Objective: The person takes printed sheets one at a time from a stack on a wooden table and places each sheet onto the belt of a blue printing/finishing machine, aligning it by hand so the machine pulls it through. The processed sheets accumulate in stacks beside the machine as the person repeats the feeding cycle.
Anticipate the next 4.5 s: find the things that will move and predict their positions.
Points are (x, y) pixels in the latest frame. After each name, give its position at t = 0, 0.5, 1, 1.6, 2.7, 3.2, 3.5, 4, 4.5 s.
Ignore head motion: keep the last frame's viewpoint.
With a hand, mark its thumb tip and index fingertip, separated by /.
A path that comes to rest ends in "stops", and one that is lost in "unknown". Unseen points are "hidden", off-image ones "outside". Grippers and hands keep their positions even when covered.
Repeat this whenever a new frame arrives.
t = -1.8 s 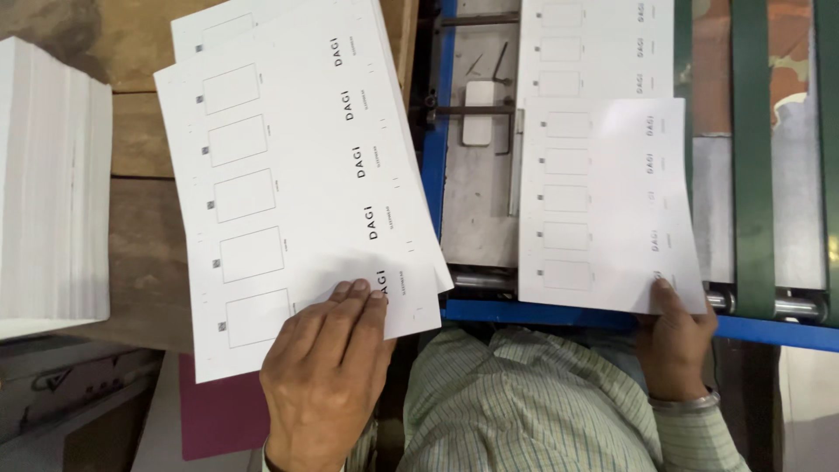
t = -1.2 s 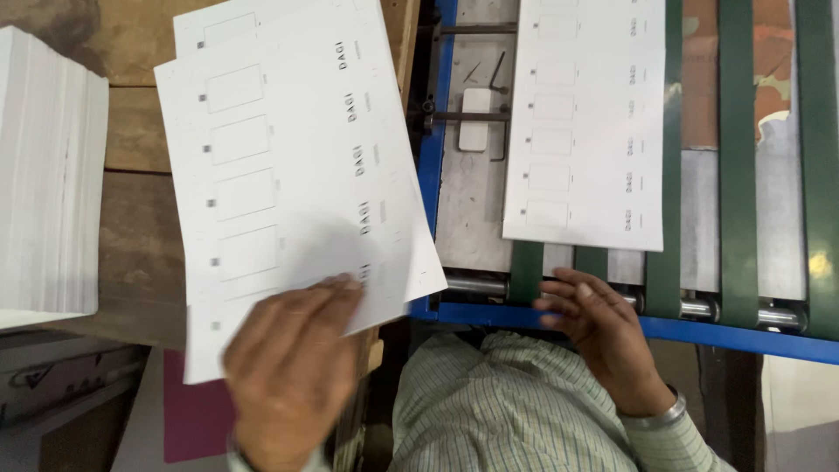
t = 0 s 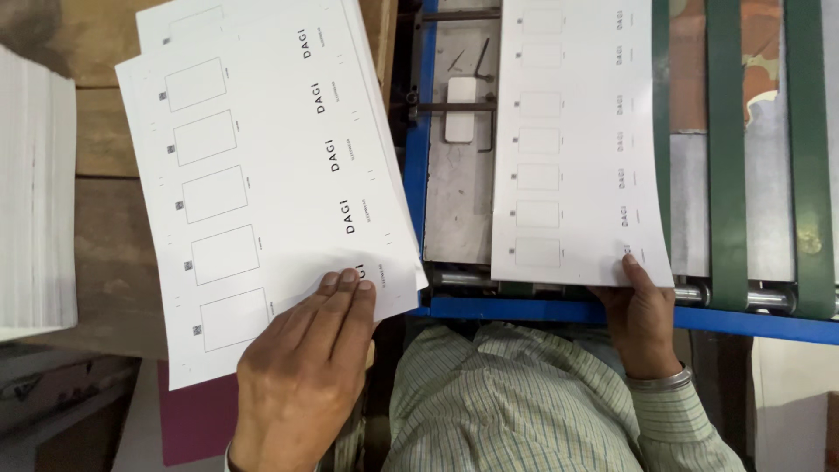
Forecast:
white DAGI printed sheet: (577, 184) (560, 126) (560, 126) (560, 126) hidden hidden hidden hidden hidden
white DAGI printed sheet: (265, 194) (239, 199) (567, 145) (576, 174) (563, 43) (563, 43) hidden hidden hidden
white DAGI printed sheet: hidden hidden (265, 182) (264, 202) (593, 209) (575, 176) (569, 135) stops
white DAGI printed sheet: hidden hidden hidden hidden (251, 191) (252, 201) (231, 200) (539, 141) (575, 210)
left hand: (365, 317)/(364, 294) (327, 317)/(321, 270) (377, 328)/(365, 287) (353, 313)/(352, 277) (365, 296)/(364, 274) (376, 331)/(369, 286) (321, 318)/(323, 278) outside/(589, 434) (365, 320)/(348, 283)
right hand: (629, 258)/(619, 245) (573, 289)/(542, 268) (637, 237)/(641, 229) (635, 252)/(629, 242) (655, 286)/(653, 271) (650, 257)/(636, 245) (627, 282)/(624, 252) (621, 239)/(637, 199) (626, 288)/(626, 272)

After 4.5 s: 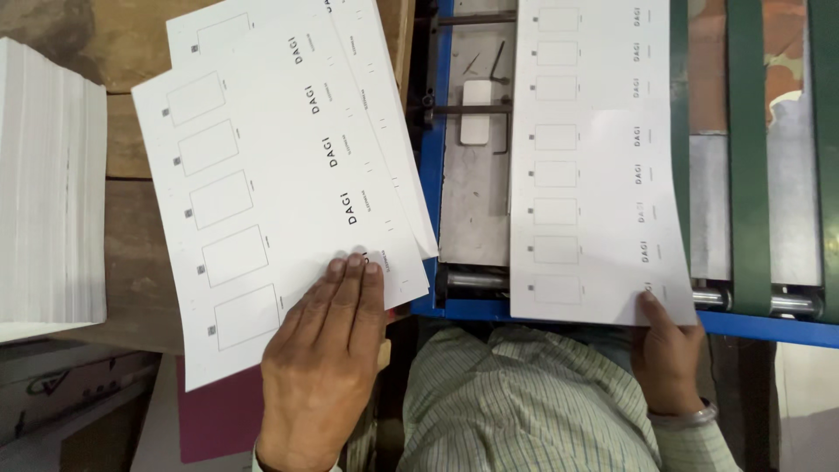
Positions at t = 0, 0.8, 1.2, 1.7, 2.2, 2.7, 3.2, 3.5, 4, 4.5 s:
white DAGI printed sheet: (598, 216) (563, 134) (563, 134) (563, 134) (563, 134) hidden hidden hidden hidden hidden
white DAGI printed sheet: (278, 203) (284, 224) (359, 245) (245, 210) (234, 193) (614, 40) (596, 6) outside hidden hidden
white DAGI printed sheet: hidden hidden hidden hidden hidden (259, 192) (265, 182) (242, 176) (619, 43) (600, 37)
white DAGI printed sheet: hidden hidden hidden hidden hidden hidden hidden hidden (270, 155) (283, 196)
left hand: (385, 323)/(369, 287) (392, 319)/(379, 307) (464, 369)/(453, 339) (318, 288)/(309, 285) (274, 299)/(283, 289) (379, 343)/(339, 299) (341, 336)/(332, 305) (282, 325)/(283, 312) (391, 302)/(347, 256) (372, 331)/(353, 300)
right hand: (647, 295)/(647, 279) (586, 280)/(560, 264) (491, 327)/(476, 332) (504, 245)/(471, 242) (549, 284)/(502, 290) (659, 127)/(680, 107) (639, 59)/(652, 67) (634, 59)/(600, 74) (643, 143)/(652, 128) (628, 118)/(598, 126)

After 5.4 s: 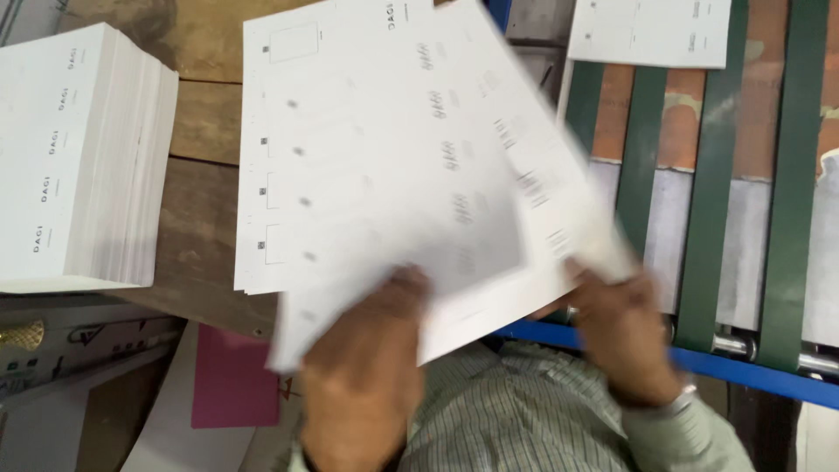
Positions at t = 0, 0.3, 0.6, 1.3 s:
white DAGI printed sheet: (537, 210) (684, 81) (651, 76) (669, 10)
white DAGI printed sheet: (391, 186) (328, 188) (325, 194) (418, 209)
left hand: (407, 291)/(415, 278) (399, 294)/(383, 266) (404, 296)/(385, 269) (469, 318)/(463, 299)
right hand: (572, 282)/(553, 257) (722, 173)/(738, 166) (691, 151)/(683, 148) (528, 312)/(509, 279)

